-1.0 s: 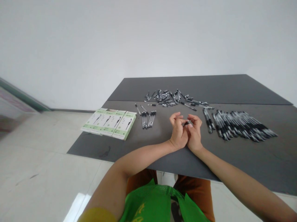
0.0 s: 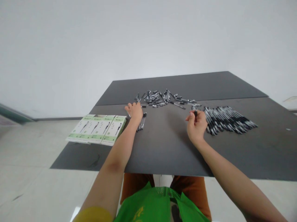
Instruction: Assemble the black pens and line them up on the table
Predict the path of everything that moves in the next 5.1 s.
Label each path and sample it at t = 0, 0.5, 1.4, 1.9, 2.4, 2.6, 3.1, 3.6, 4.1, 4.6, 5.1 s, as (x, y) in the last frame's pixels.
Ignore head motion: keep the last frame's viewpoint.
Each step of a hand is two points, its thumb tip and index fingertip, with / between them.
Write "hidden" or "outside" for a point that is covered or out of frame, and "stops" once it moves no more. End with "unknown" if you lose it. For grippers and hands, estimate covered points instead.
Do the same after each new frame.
black gel pen: (195, 115) (194, 117) (196, 114) (188, 115) (174, 121) (180, 117) (182, 116) (183, 115) (177, 120) (173, 125) (171, 127)
small silver pen tip: hidden hidden hidden hidden hidden hidden hidden hidden (160, 121) (168, 124) (169, 126)
left hand: (139, 107)/(140, 106) (138, 107)/(139, 107) (170, 125)/(167, 122) (164, 128)/(162, 126) (165, 131)/(168, 131) (163, 129)/(166, 131) (165, 136)/(166, 136) (159, 132)/(161, 133) (160, 121)/(161, 120) (169, 121)/(164, 124) (170, 129)/(167, 127)
right hand: (192, 114)/(191, 114) (190, 114)/(189, 115) (193, 113)/(191, 113) (184, 116)/(183, 117) (175, 121)/(175, 122) (179, 118)/(176, 120) (181, 117)/(179, 119) (182, 117)/(179, 119) (177, 121)/(174, 123) (174, 125)/(171, 127) (171, 130)/(172, 129)

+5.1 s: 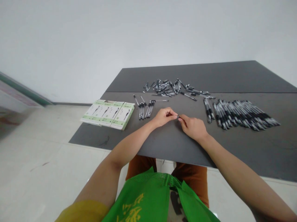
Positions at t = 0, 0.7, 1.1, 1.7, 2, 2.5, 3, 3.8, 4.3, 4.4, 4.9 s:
left hand: (179, 119)/(175, 117) (178, 120)/(177, 115) (176, 115)/(177, 119) (177, 120)/(178, 110) (176, 117)/(177, 120) (175, 114)/(176, 118) (175, 117)/(177, 115) (167, 95)/(171, 95) (159, 94)/(163, 94) (159, 93)/(164, 93) (161, 94)/(161, 89)

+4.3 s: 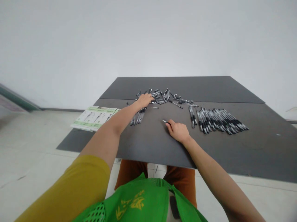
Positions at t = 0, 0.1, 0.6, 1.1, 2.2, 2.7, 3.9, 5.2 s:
black gel pen: (167, 122) (168, 123) (168, 123) (168, 123) (167, 125) (166, 127) (165, 129) (187, 122)
pen cap: hidden hidden hidden (157, 116) (162, 123) (162, 126) (163, 128) hidden
left hand: (151, 102)/(155, 101) (151, 101)/(156, 101) (153, 102)/(153, 97) (160, 109)/(155, 117) (163, 113)/(163, 123) (163, 119)/(161, 125) (165, 127)/(163, 127) (166, 128)/(165, 113)
right hand: (167, 124)/(170, 125) (168, 125)/(170, 125) (168, 125)/(170, 125) (168, 125)/(169, 125) (169, 125)/(169, 125) (168, 127)/(167, 126) (167, 128)/(168, 127) (182, 109)/(186, 112)

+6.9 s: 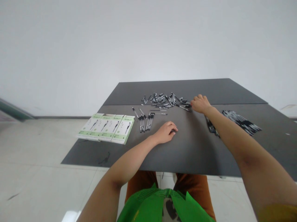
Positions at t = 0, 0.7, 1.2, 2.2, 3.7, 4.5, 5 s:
black gel pen: hidden hidden hidden (182, 102) (172, 123) (173, 124) (178, 122)
left hand: (174, 133)/(178, 132) (174, 133)/(178, 132) (174, 133)/(178, 132) (175, 134)/(178, 132) (164, 116)/(163, 116) (166, 116)/(164, 120) (173, 127)/(171, 115)
right hand: (192, 105)/(191, 105) (190, 106)/(189, 105) (188, 108)/(190, 104) (182, 104)/(183, 102) (174, 125)/(173, 127) (176, 127)/(176, 128) (178, 126)/(176, 128)

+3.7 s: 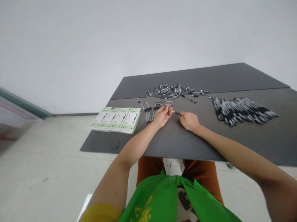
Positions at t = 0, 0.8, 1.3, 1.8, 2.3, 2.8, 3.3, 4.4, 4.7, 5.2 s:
black gel pen: (178, 113) (178, 114) (184, 112) (203, 103) (204, 101) (199, 102) (190, 108) (183, 115) stops
left hand: (169, 107)/(169, 107) (171, 106)/(169, 110) (179, 116)/(177, 105) (180, 120)/(181, 119) (165, 95)/(166, 96) (165, 102)/(166, 102) (177, 108)/(177, 107) (178, 113)/(179, 116) (180, 117)/(180, 114) (178, 113)/(177, 116)
right hand: (180, 115)/(179, 118) (182, 117)/(182, 118) (184, 115)/(182, 118) (200, 105)/(194, 107) (205, 105)/(205, 100) (200, 106)/(197, 105) (192, 109)/(191, 110) (187, 117)/(188, 118) stops

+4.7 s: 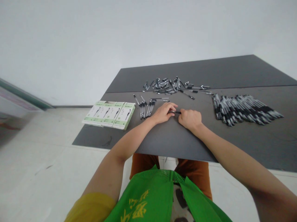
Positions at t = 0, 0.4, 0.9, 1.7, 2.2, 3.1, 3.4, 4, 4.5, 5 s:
black gel pen: (178, 112) (179, 111) (178, 112) (178, 112) (184, 107) (185, 108) (184, 110) (178, 112) (186, 106) (211, 111)
pen cap: hidden hidden hidden hidden hidden (178, 106) (180, 109) (175, 112) (181, 109) hidden
left hand: (176, 114)/(176, 110) (173, 109)/(173, 113) (173, 110)/(174, 112) (174, 111)/(174, 111) (163, 95)/(166, 93) (175, 107)/(179, 107) (177, 109)/(180, 109) (177, 112)/(181, 114) (181, 111)/(181, 113) (182, 104)/(186, 107)
right hand: (181, 114)/(182, 115) (183, 114)/(183, 115) (182, 114)/(182, 115) (181, 114)/(183, 115) (188, 111)/(188, 112) (188, 109)/(190, 110) (189, 110)/(189, 111) (184, 114)/(183, 116) (193, 99)/(193, 102) (199, 91)/(204, 96)

